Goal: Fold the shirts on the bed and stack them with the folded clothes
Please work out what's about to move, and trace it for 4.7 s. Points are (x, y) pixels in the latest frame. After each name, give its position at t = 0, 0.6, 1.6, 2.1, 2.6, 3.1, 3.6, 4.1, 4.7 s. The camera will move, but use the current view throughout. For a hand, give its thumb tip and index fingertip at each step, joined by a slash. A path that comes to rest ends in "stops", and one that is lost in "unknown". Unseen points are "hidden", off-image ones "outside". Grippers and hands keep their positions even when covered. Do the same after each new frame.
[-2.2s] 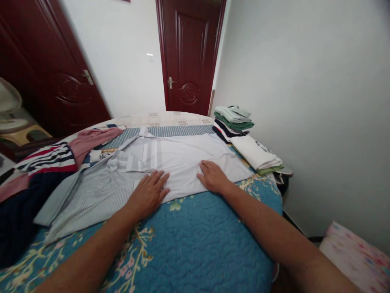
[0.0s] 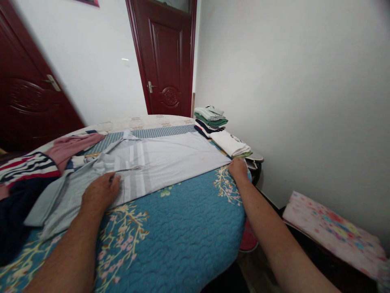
light gray striped polo shirt: (145, 165) (146, 164) (151, 169) (155, 167) (166, 163) (160, 162) (158, 161) (160, 163) (155, 165)
left hand: (119, 176)/(116, 176) (129, 179)/(124, 174) (120, 186)/(114, 179) (122, 187)/(111, 179) (122, 186)/(110, 179) (121, 185)/(112, 179) (108, 186)/(107, 184) (90, 185)/(93, 182) (90, 186)/(92, 181)
right hand: (233, 163)/(233, 162) (234, 161)/(234, 162) (202, 162)/(200, 160) (120, 174)/(124, 171) (144, 156)/(143, 156) (132, 159)/(131, 155) (130, 162)/(134, 168) (127, 170)/(125, 165) (124, 173)/(124, 169)

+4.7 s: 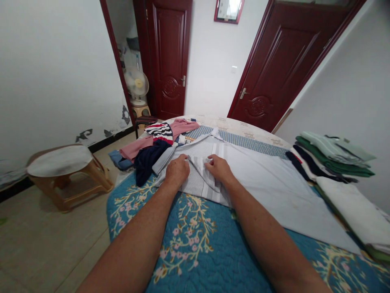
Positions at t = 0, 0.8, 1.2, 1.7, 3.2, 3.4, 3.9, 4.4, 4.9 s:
left hand: (186, 161)/(187, 157) (182, 153)/(184, 158) (181, 166)/(181, 157) (181, 158)/(183, 152) (202, 171)/(194, 159) (202, 170)/(194, 158) (201, 170)/(193, 158) (210, 181)/(204, 165) (212, 183)/(207, 168)
right hand: (206, 164)/(207, 159) (195, 168)/(191, 165) (206, 167)/(205, 165) (209, 165)/(207, 167) (231, 186)/(236, 174) (256, 190)/(262, 180) (299, 196)/(307, 193) (299, 197)/(304, 195) (292, 198)/(296, 191)

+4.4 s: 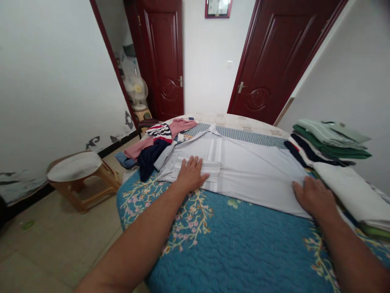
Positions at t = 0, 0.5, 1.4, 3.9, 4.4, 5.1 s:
light gray striped polo shirt: (228, 166) (228, 166) (228, 166) (234, 175) stops
left hand: (207, 173)/(202, 160) (210, 175)/(205, 162) (204, 173)/(198, 161) (179, 150)/(180, 149) (178, 149)/(178, 151) (196, 156)/(198, 151)
right hand: (295, 183)/(301, 181) (288, 184)/(292, 178) (317, 207)/(325, 199) (327, 208)/(321, 203) (264, 185)/(260, 180) (262, 181)/(260, 173)

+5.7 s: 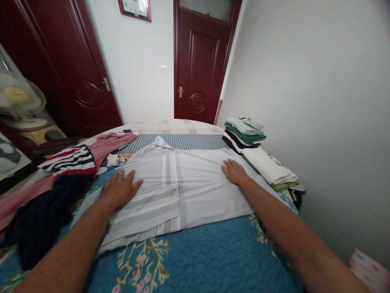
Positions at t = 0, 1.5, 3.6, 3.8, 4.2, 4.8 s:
light gray striped polo shirt: (186, 186) (190, 190) (191, 194) (192, 195) (194, 194) (190, 197)
left hand: (140, 181)/(133, 171) (131, 154)/(134, 152) unknown
right hand: (223, 167)/(224, 162) (227, 152)/(226, 151) (247, 172)/(246, 172) (248, 179)/(246, 179) (246, 178)/(241, 177) (252, 173)/(249, 173)

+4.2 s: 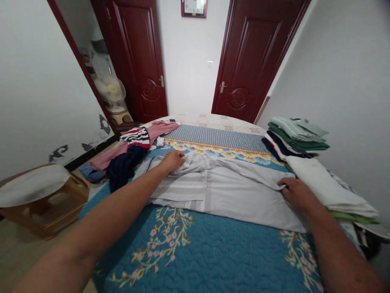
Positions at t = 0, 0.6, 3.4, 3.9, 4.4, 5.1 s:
light gray striped polo shirt: (219, 186) (216, 186) (208, 184) (215, 187) (216, 186) (218, 189)
left hand: (186, 160)/(185, 156) (168, 169)/(167, 171) unknown
right hand: (283, 188)/(277, 185) (294, 185)/(290, 184) (293, 173)/(289, 172) (273, 171)/(272, 167) (263, 176)/(265, 171) (185, 200)/(182, 203)

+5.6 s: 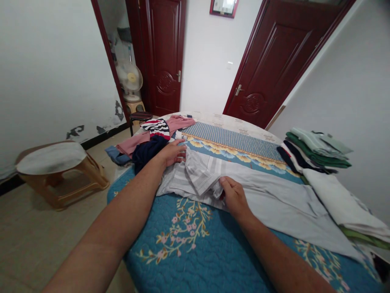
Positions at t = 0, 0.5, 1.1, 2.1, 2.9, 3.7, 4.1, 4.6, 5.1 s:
light gray striped polo shirt: (241, 189) (240, 190) (238, 188) (233, 188) (234, 188) (231, 186) (232, 186) (233, 186) (236, 187)
left hand: (189, 149)/(187, 141) (189, 154)/(189, 142) (184, 160)/(186, 145) (170, 142)/(170, 139) (184, 148)/(186, 142) (180, 149)/(181, 146) (185, 151)/(186, 145) (206, 204)/(204, 205) (204, 203)/(201, 199)
right hand: (221, 178)/(219, 191) (212, 192)/(202, 186) (208, 192)/(203, 189) (198, 199)/(191, 196) (187, 216)/(182, 213) (247, 183)/(244, 182) (253, 189)/(247, 185) (259, 190)/(257, 188) (263, 192)/(260, 186)

